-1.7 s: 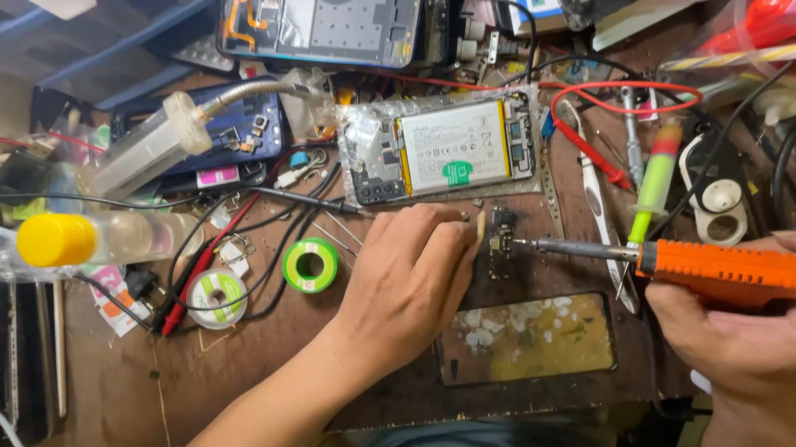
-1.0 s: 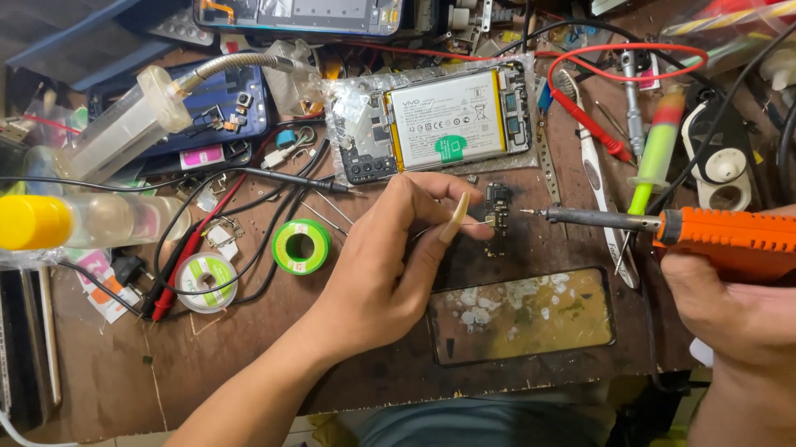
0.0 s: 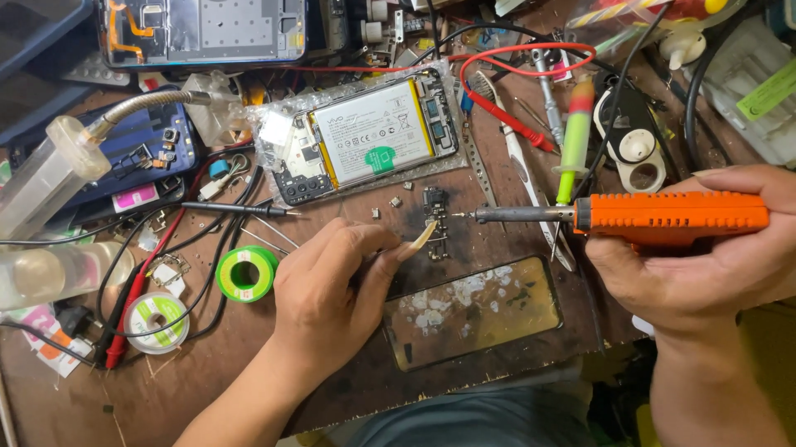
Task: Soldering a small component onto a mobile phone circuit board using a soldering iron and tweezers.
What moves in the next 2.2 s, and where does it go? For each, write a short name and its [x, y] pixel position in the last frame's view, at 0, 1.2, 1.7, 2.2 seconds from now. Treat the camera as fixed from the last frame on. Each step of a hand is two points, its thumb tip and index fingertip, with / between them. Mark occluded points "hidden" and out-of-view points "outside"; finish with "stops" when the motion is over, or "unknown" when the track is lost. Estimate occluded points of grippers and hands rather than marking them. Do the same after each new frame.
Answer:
left hand: [400, 246]/[391, 247] [393, 244]/[390, 247] [385, 231]/[385, 235] [387, 224]/[384, 231]
right hand: [609, 206]/[712, 173] [599, 208]/[698, 175] [632, 224]/[640, 243] [621, 235]/[638, 229]

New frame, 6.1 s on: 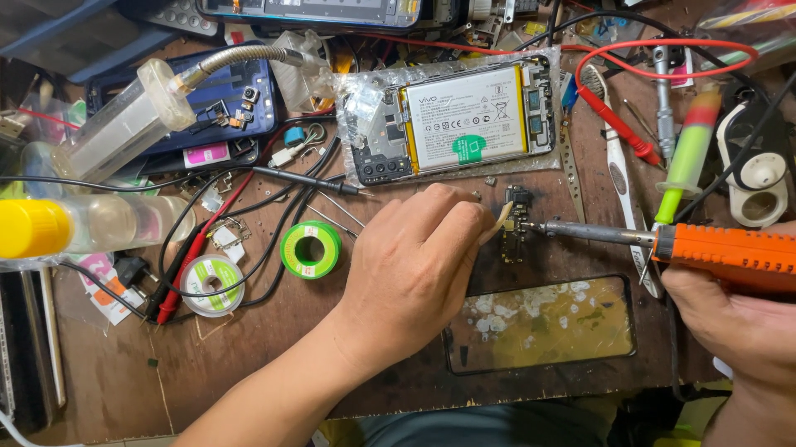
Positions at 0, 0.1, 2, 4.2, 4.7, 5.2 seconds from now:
right hand: [703, 255]/[698, 222] [696, 273]/[685, 235] [696, 265]/[662, 226] [694, 263]/[695, 222] [691, 262]/[712, 247] [708, 274]/[666, 237]

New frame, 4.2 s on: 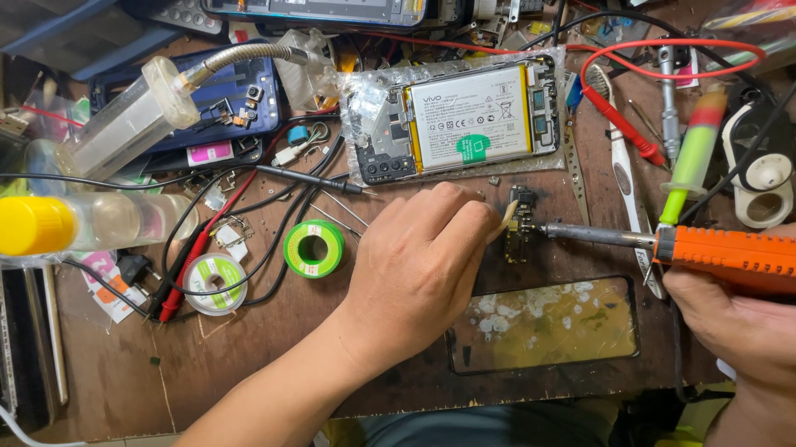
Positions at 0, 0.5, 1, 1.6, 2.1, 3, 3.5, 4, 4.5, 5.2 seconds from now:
left hand: [491, 217]/[479, 234] [493, 215]/[479, 233] [490, 214]/[483, 226] [489, 213]/[480, 228] [488, 214]/[480, 232] [489, 244]/[497, 256] [486, 239]/[491, 256] [491, 239]/[492, 256] [491, 240]/[486, 257] [491, 239]/[491, 251]
right hand: [697, 263]/[698, 221] [694, 261]/[715, 246] [711, 274]/[669, 236] [720, 251]/[699, 232] [716, 256]/[681, 218] [705, 267]/[687, 224] [702, 263]/[693, 221] [700, 261]/[695, 219] [720, 258]/[685, 217] [715, 267]/[711, 227]

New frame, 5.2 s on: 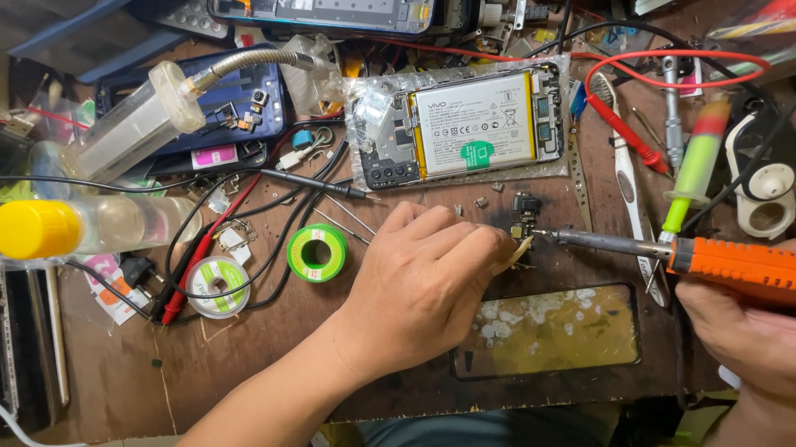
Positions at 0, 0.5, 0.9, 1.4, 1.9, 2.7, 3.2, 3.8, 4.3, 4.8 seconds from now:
right hand: [714, 274]/[710, 234] [705, 270]/[695, 229] [708, 270]/[681, 231] [708, 271]/[676, 229] [714, 268]/[678, 227] [724, 274]/[702, 238] [705, 279]/[676, 239] [713, 269]/[670, 238] [715, 263]/[682, 226] [725, 274]/[705, 241]

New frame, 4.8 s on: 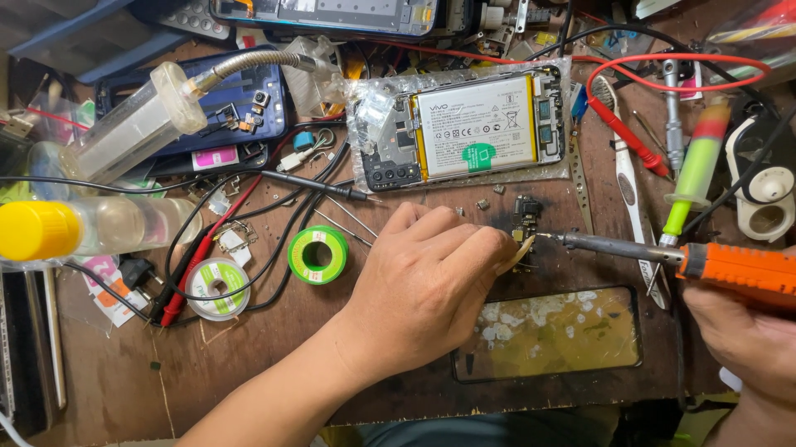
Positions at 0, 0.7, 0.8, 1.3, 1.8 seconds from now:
orange soldering iron: [721, 264] [712, 258] [707, 261] [706, 259] [716, 253]
left hand: [494, 248]/[488, 265] [493, 246]/[489, 257] [497, 245]/[487, 254] [489, 238]/[479, 248] [480, 250]/[465, 271]
right hand: [727, 276]/[708, 242] [720, 273]/[734, 265] [715, 273]/[705, 242] [719, 267]/[723, 240] [671, 289]/[685, 243]

